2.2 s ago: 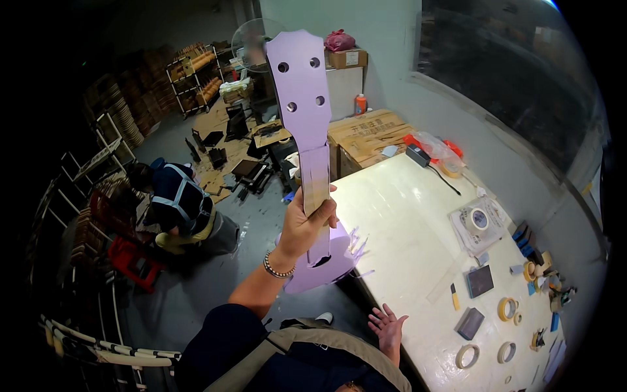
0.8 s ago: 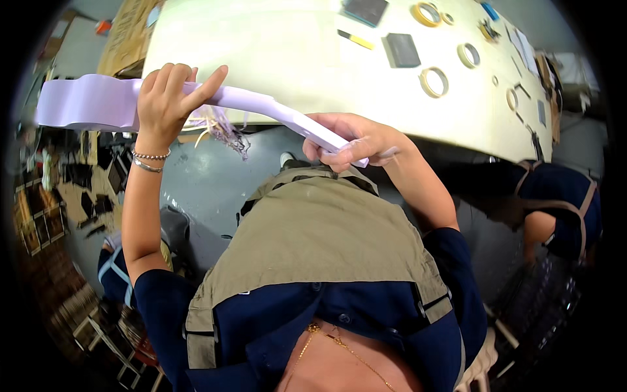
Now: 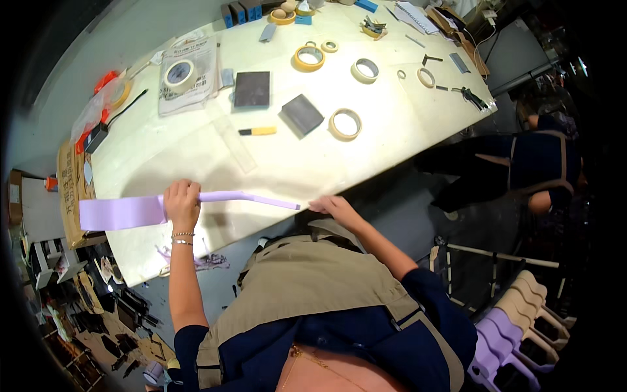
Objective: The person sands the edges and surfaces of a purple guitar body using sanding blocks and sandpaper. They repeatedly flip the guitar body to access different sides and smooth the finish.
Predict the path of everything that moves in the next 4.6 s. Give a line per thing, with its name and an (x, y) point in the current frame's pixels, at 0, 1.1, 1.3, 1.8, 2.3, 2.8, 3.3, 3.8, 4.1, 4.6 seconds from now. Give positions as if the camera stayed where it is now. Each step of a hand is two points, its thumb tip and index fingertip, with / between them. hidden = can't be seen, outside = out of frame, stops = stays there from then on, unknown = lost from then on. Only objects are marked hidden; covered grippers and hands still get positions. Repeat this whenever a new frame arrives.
yellow-handled blade: (258, 130) (239, 144) (235, 145) (238, 140) (252, 132) (295, 62) (334, 97) (277, 83) (257, 97) (268, 157)
white filler stick: hidden hidden hidden hidden hidden hidden hidden (147, 46) (220, 111) (261, 168)
left hand: (195, 191)/(197, 190) (234, 156)/(224, 134) (234, 145)/(225, 124) (236, 142)/(230, 116) (248, 137)/(245, 130) (216, 103)/(208, 114) (144, 79)/(142, 66) (148, 52)/(145, 51) (227, 106)/(224, 105) (268, 162)/(263, 161)
right hand: (316, 207)/(308, 205) (248, 152)/(248, 147) (242, 155)/(245, 151) (246, 151)/(247, 146) (265, 134)/(261, 128) (298, 66)/(295, 68) (336, 97)/(335, 103) (281, 83)/(279, 87) (254, 91)/(259, 100) (267, 157)/(277, 150)

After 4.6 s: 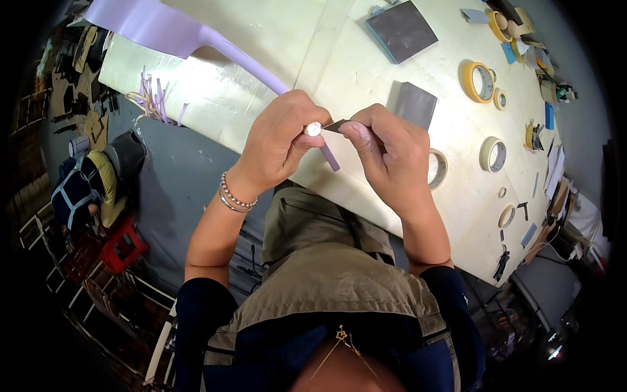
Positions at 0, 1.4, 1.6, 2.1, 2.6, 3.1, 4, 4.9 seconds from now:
yellow-handled blade: (337, 126) (354, 139) (347, 151) (336, 149) stops
white filler stick: (312, 129) (264, 122) (270, 118) (285, 129) stops
left hand: (329, 136)/(325, 121) (295, 124)/(290, 111) (298, 114)/(295, 89) (314, 144)/(317, 104) (313, 141)/(316, 110) stops
right hand: (335, 127)/(356, 133) (355, 139)/(345, 139) (352, 156)/(342, 141) (343, 158)/(330, 139) (346, 155)/(329, 138) stops

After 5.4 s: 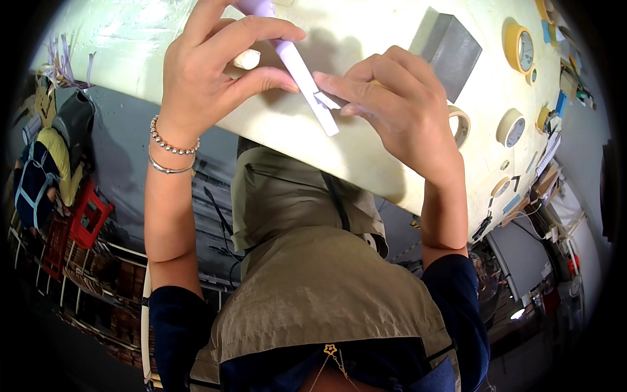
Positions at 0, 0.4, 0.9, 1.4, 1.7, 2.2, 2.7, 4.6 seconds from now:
yellow-handled blade: (328, 100) (463, 102) (541, 120) (416, 66) (341, 94) (329, 99) (329, 98) (334, 96)
white filler stick: (246, 60) (335, 198) (531, 91) outside (158, 13) (235, 19) stops
left hand: (291, 83)/(299, 29) (204, 258)/(275, 24) (403, 42)/outside outside outside (271, 17)/outside (270, 24)/outside (265, 20)/outside
right hand: (349, 111)/(330, 83) (302, 208)/(311, 134) (514, 87)/(512, 84) (395, 90)/(390, 71) (340, 117)/(342, 83) (333, 115)/(325, 81) (339, 109)/(325, 80) (339, 114)/(328, 84)

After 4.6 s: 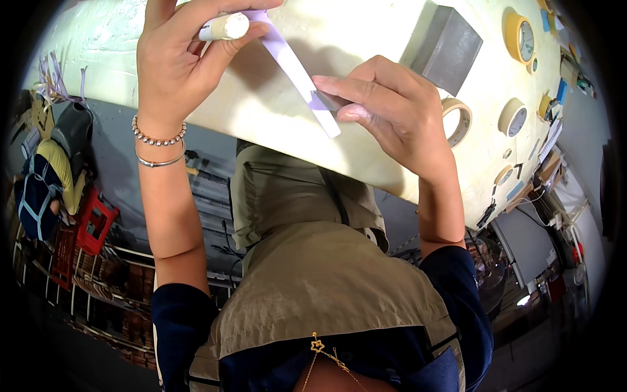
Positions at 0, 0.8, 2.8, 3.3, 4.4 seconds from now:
yellow-handled blade: (331, 100) (384, 167) hidden (508, 14) (508, 14)
white filler stick: (223, 27) (366, 183) hidden (499, 9) (499, 9)
small light gray sandpaper pad: hidden hidden hidden (377, 174) (320, 146)
left hand: (255, 25)/outside (406, 231)/(411, 53) unknown
right hand: (338, 116)/(325, 87) (309, 166)/(314, 124) unknown

